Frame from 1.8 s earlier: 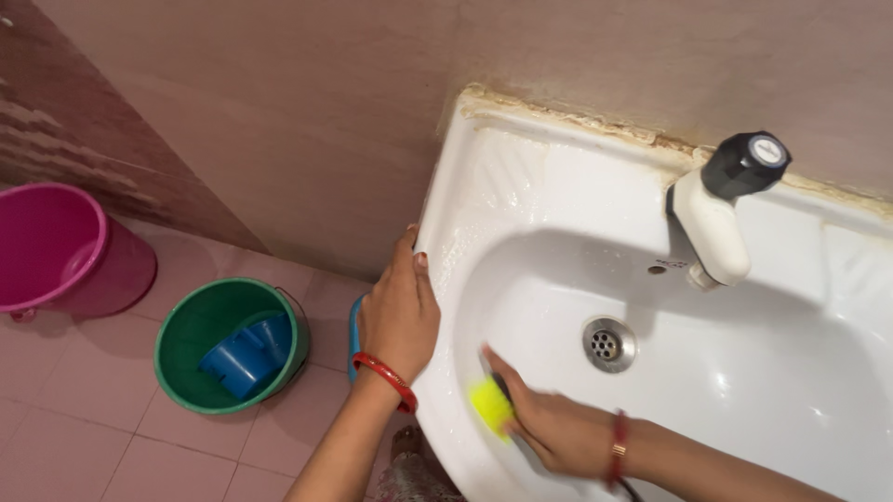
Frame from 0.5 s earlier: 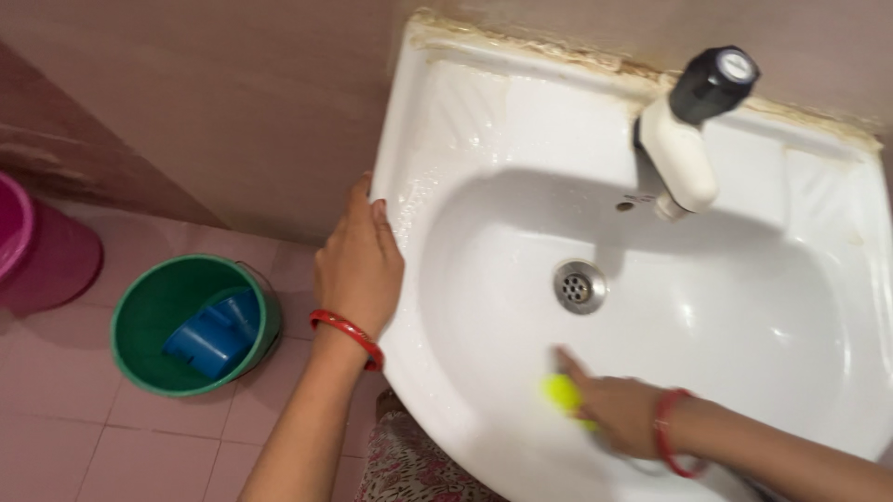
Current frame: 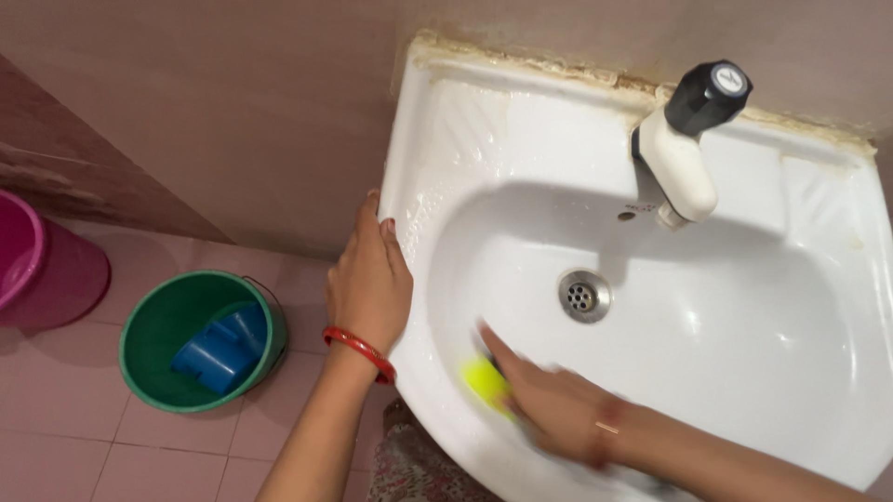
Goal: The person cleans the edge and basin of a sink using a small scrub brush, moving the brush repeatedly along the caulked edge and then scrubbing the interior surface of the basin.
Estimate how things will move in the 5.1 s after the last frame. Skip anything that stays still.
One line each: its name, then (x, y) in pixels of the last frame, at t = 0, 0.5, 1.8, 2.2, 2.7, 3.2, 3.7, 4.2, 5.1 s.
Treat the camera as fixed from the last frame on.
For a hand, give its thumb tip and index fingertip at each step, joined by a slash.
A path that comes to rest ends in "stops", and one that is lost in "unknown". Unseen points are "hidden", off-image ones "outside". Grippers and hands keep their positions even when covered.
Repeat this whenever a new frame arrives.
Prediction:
black scrub brush with neon yellow bristles: (490, 382) (498, 325) (519, 271) (546, 264) (508, 264) (471, 263) (477, 309) (533, 322) (454, 286)
right hand: (508, 399)/(495, 324) (499, 348)/(524, 288) (499, 306)/(522, 248) (535, 285)/(573, 248) (504, 289)/(535, 257) (478, 291)/(503, 242) (507, 345)/(501, 278) (545, 350)/(538, 287) (470, 303)/(467, 250)

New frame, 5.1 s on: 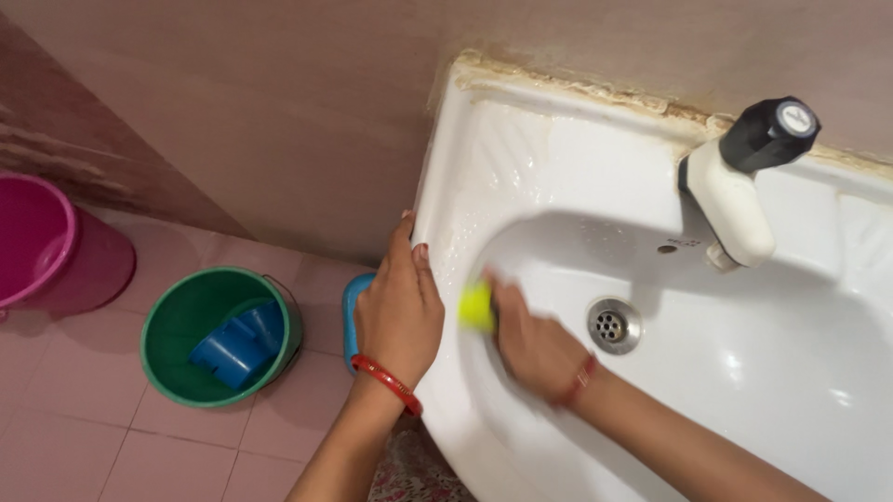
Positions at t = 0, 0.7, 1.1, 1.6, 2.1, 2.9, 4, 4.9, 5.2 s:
black scrub brush with neon yellow bristles: (481, 307) (513, 232) (517, 238) (565, 284) (571, 345) (672, 396) (608, 280) (571, 263) (662, 273)
left hand: (424, 249)/(410, 213) (423, 245)/(410, 211) (420, 248)/(407, 213) (416, 251)/(402, 216) (413, 251)/(399, 215) (575, 179)/(566, 125) (579, 181)/(579, 126) stops
right hand: (498, 325)/(497, 270) (530, 253)/(537, 218) (521, 268)/(538, 226) (584, 316)/(590, 261) (586, 379)/(574, 314) (690, 420)/(677, 371) (617, 304)/(602, 277) (592, 284)/(607, 284) (666, 285)/(672, 290)

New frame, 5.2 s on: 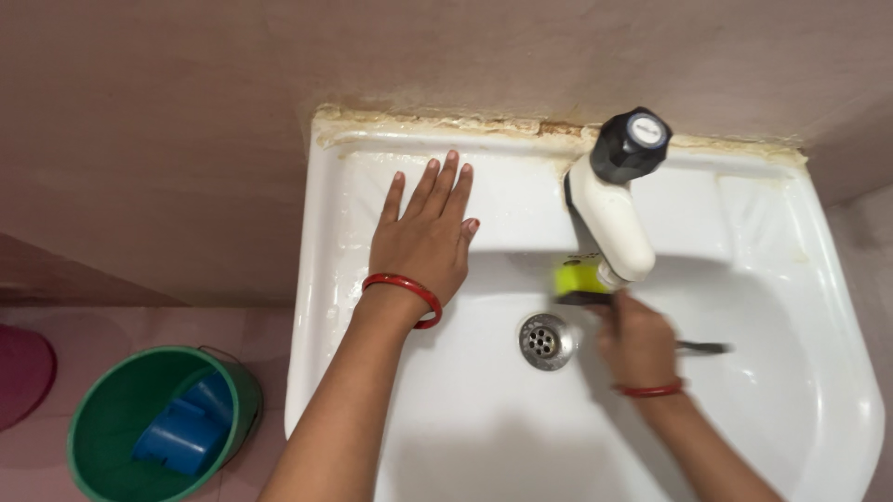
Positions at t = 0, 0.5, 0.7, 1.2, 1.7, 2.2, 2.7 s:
black scrub brush with neon yellow bristles: (582, 287) (556, 272) (519, 275) (590, 279) (649, 258) (632, 266) (681, 214)
right hand: (587, 299)/(594, 302) (567, 288)/(559, 297) (541, 293)/(549, 283) (592, 291)/(593, 289) (651, 278)/(664, 295) (646, 281)/(648, 299) (697, 220)/(684, 213)

